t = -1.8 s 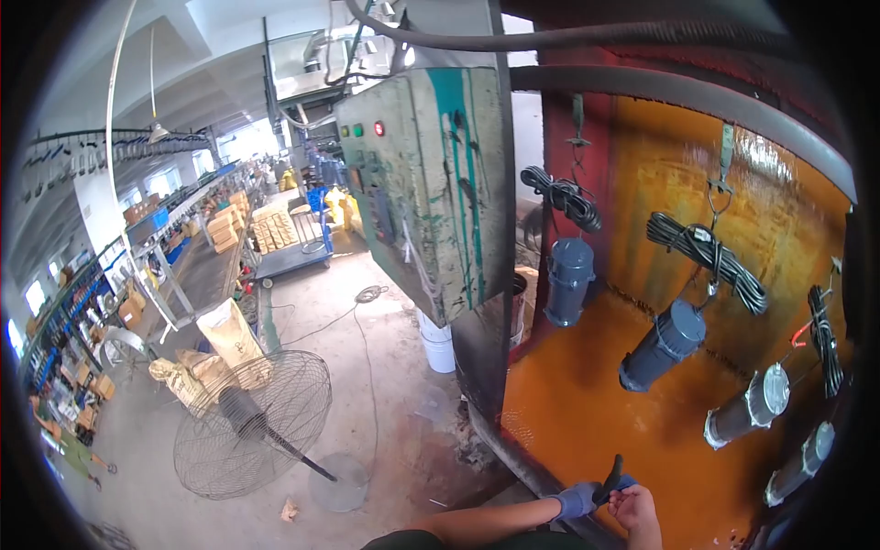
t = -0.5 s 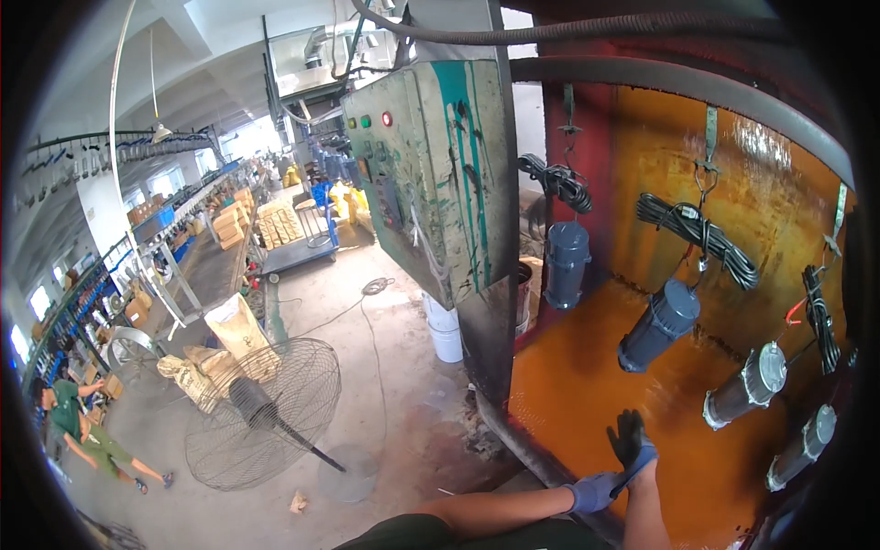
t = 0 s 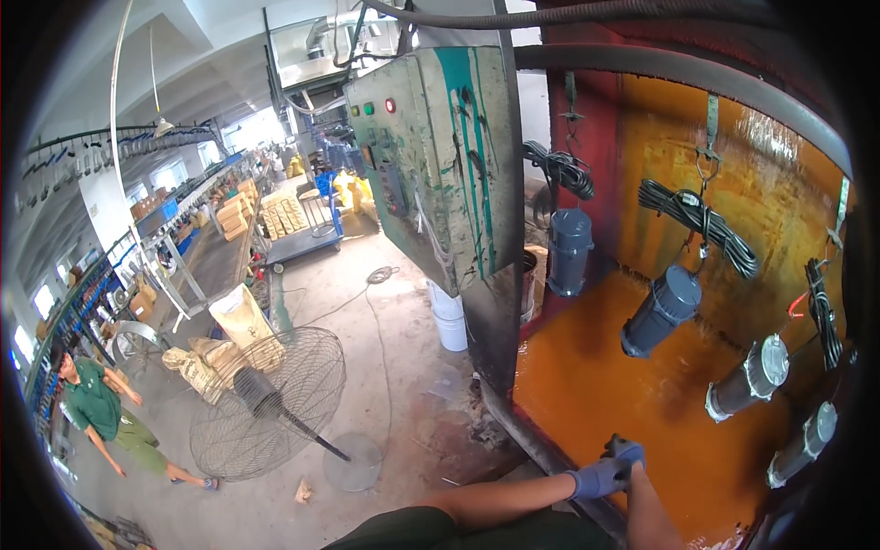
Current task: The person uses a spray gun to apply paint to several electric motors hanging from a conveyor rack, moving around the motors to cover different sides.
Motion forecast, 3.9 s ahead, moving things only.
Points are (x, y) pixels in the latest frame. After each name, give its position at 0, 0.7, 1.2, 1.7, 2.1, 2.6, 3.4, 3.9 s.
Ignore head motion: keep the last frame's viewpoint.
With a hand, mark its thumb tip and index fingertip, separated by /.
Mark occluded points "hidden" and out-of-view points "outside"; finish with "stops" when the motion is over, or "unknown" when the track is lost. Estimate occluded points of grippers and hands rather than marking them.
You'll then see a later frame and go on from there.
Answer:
left hand: (623, 481)/(629, 472) (604, 479)/(603, 475) (612, 478)/(615, 473) (626, 484)/(635, 467) (627, 447)/(638, 428) (413, 230)/(384, 216) (412, 238)/(395, 223) (657, 471)/(643, 475)
right hand: (609, 436)/(602, 444) (575, 484)/(581, 478) (571, 484)/(574, 476) (604, 459)/(624, 432) (623, 443)/(623, 441) (654, 516)/(645, 517) (659, 503)/(649, 505) (669, 427)/(662, 423)

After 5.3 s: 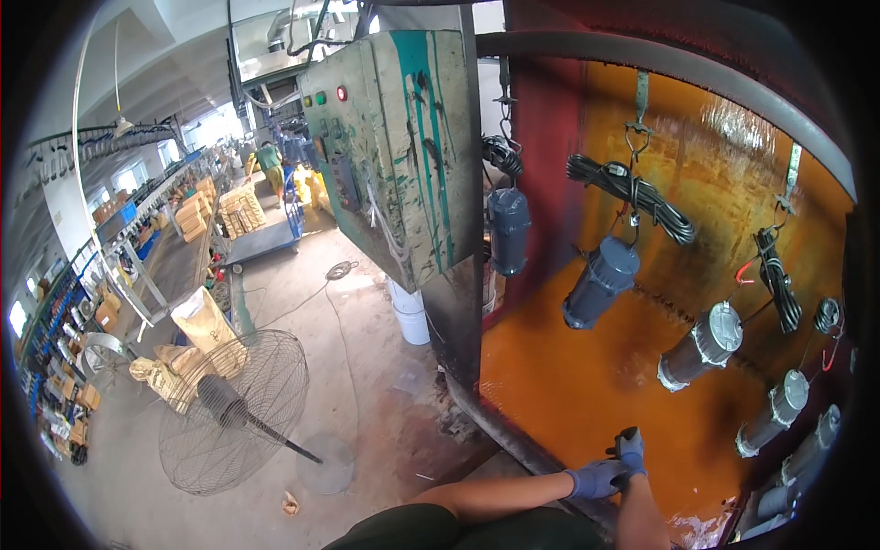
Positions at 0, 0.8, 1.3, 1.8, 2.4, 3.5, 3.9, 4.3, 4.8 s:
metal spray gun: hidden hidden hidden hidden hidden (683, 474) (697, 465) (687, 479) (728, 475)
cylindrical electric motor with coiled black cable: (701, 345) (701, 345) (701, 345) (701, 345) (701, 345) (708, 338) (733, 348) (760, 365) (754, 361)
left hand: (620, 490)/(629, 479) (612, 471)/(611, 462) (527, 458)/(522, 466) (523, 479)/(523, 480) (489, 490)/(489, 481) (694, 343)/(710, 327) (724, 343)/(739, 323) (799, 314)/(808, 293) (780, 310)/(786, 296)
right hand: (623, 437)/(623, 434) (613, 501)/(617, 499) outside unknown

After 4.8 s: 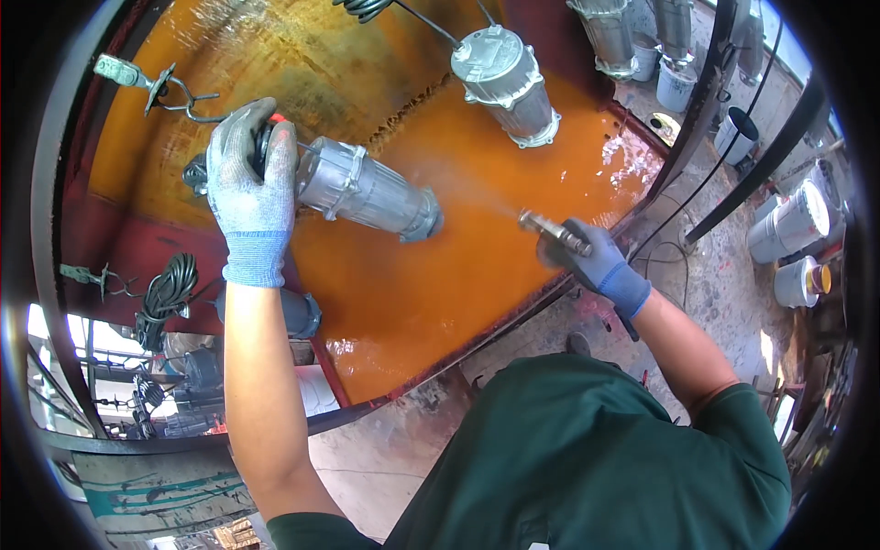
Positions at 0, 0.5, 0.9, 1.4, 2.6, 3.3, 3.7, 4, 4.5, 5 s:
metal spray gun: (554, 234) (524, 235) (533, 251) (532, 261) (497, 258) (503, 259) (521, 221) (505, 253) (511, 240) (565, 246)
cylindrical electric motor with coiled black cable: (366, 190) (348, 198) (361, 196) (381, 191) (365, 189) (378, 195) (356, 211) (360, 201) (369, 202) (360, 206)
left hand: (286, 132)/(270, 108) (253, 183)/(243, 163) (217, 220)/(208, 209) (225, 176)/(187, 148) (212, 210)/(200, 193) (169, 212)/(167, 192) (160, 238)/(147, 232) (180, 194)/(153, 187) (223, 132)/(215, 114) (191, 257)/(176, 239)
right hand: (548, 250)/(552, 247) (521, 253)/(529, 254) (533, 255)/(541, 258) (541, 265)/(549, 262) (516, 241)/(525, 229) (526, 249)/(530, 239) (530, 237)/(536, 234) (521, 259)/(526, 256) (528, 242)/(527, 225) (574, 261)/(568, 229)

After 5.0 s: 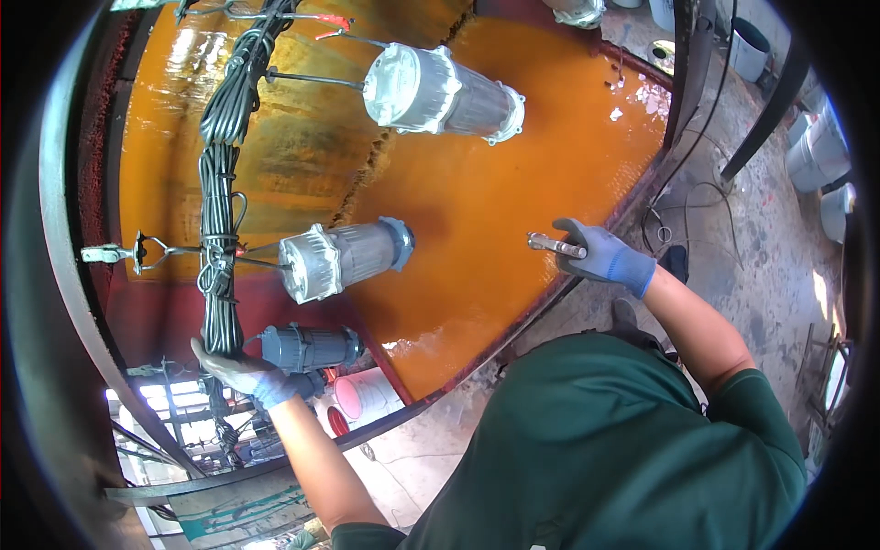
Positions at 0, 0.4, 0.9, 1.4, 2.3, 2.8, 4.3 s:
metal spray gun: (555, 246) (596, 246) (609, 257) (624, 259) (641, 291) (642, 305) (653, 302)
cylindrical electric motor with coiled black cable: (344, 257) (353, 242) (353, 241) (348, 239) (370, 209) (358, 210) (342, 225)
left hand: (216, 354)/(204, 339) (384, 294)/(385, 290) (360, 271)/(372, 255) (374, 263)/(346, 260) (401, 234)/(372, 226) (378, 237)/(361, 234) (371, 240)/(347, 248)
right hand: (566, 263)/(559, 225) (600, 264)/(600, 254) (615, 272)/(616, 262) (629, 276)/(626, 261) (647, 308)/(640, 296) (646, 326)/(639, 312) (652, 325)/(649, 306)

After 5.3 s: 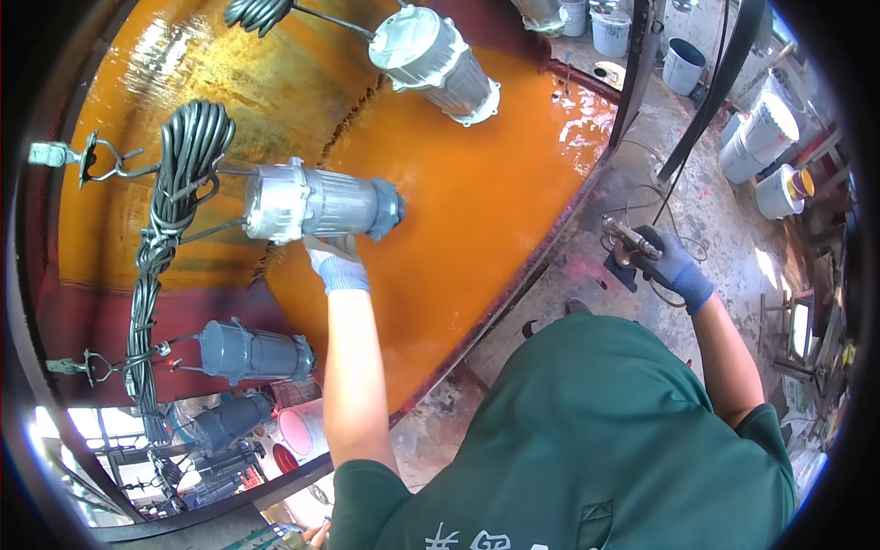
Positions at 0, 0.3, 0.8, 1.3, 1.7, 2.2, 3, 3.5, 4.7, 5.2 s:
metal spray gun: (631, 239) (603, 240) (567, 251) (553, 237) (549, 230) (553, 237) (531, 240) (539, 174) (524, 268) (551, 212)
cylindrical electric motor with coiled black cable: (322, 203) (333, 218) (330, 211) (317, 200) (324, 220) (321, 226) (325, 192) (342, 192) (327, 203) (337, 197)
left hand: (299, 231)/(310, 224) (218, 287)/(219, 259) (182, 176)/(172, 155) (148, 286)/(133, 273) (141, 282)/(130, 259) (142, 284)/(130, 263) (162, 266)/(137, 257) (169, 260)/(138, 253) (182, 255)/(147, 236) (161, 279)/(137, 259)
right hand: (635, 258)/(628, 244) (609, 257)/(604, 246) (578, 261)/(573, 253) (561, 250)/(560, 238) (556, 244)/(556, 232) (561, 251)/(559, 244) (539, 249)/(543, 243) (537, 206)/(541, 198) (529, 272)/(533, 261) (545, 234)/(545, 229)

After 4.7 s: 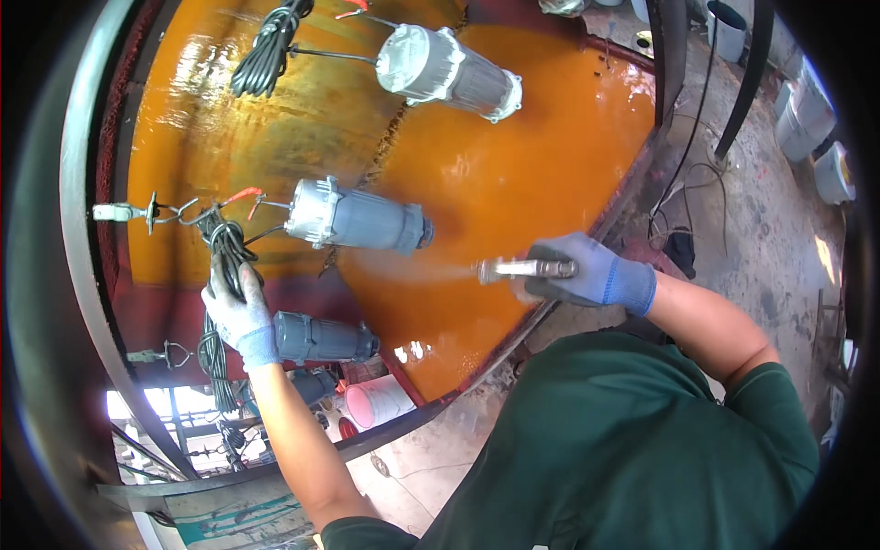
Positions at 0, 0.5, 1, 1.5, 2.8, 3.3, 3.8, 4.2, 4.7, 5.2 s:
metal spray gun: (527, 271) (559, 214) (547, 245) (540, 245) (540, 244) (536, 249) (543, 260) (550, 255) (557, 255) (562, 216)
cylindrical electric motor with coiled black cable: (357, 219) (369, 209) (368, 221) (364, 242) (364, 243) (364, 235) (366, 220) (361, 229) (356, 242) (357, 230)
left hand: (244, 268)/(215, 256) (230, 285)/(208, 271) (206, 285)/(185, 278) (249, 153)/(220, 132) (239, 152)/(228, 141) (208, 177)/(214, 160) (202, 244)/(200, 224) (202, 268)/(198, 251) (197, 303)/(196, 286) (204, 311)/(203, 299)
right hand: (530, 275)/(537, 263) (552, 236)/(555, 230) (549, 245)/(549, 236) (537, 271)/(543, 263) (541, 274)/(546, 261) (538, 270)/(543, 261) (551, 273)/(553, 256) (559, 265)/(560, 249) (564, 266)/(561, 249) (568, 228)/(570, 214)

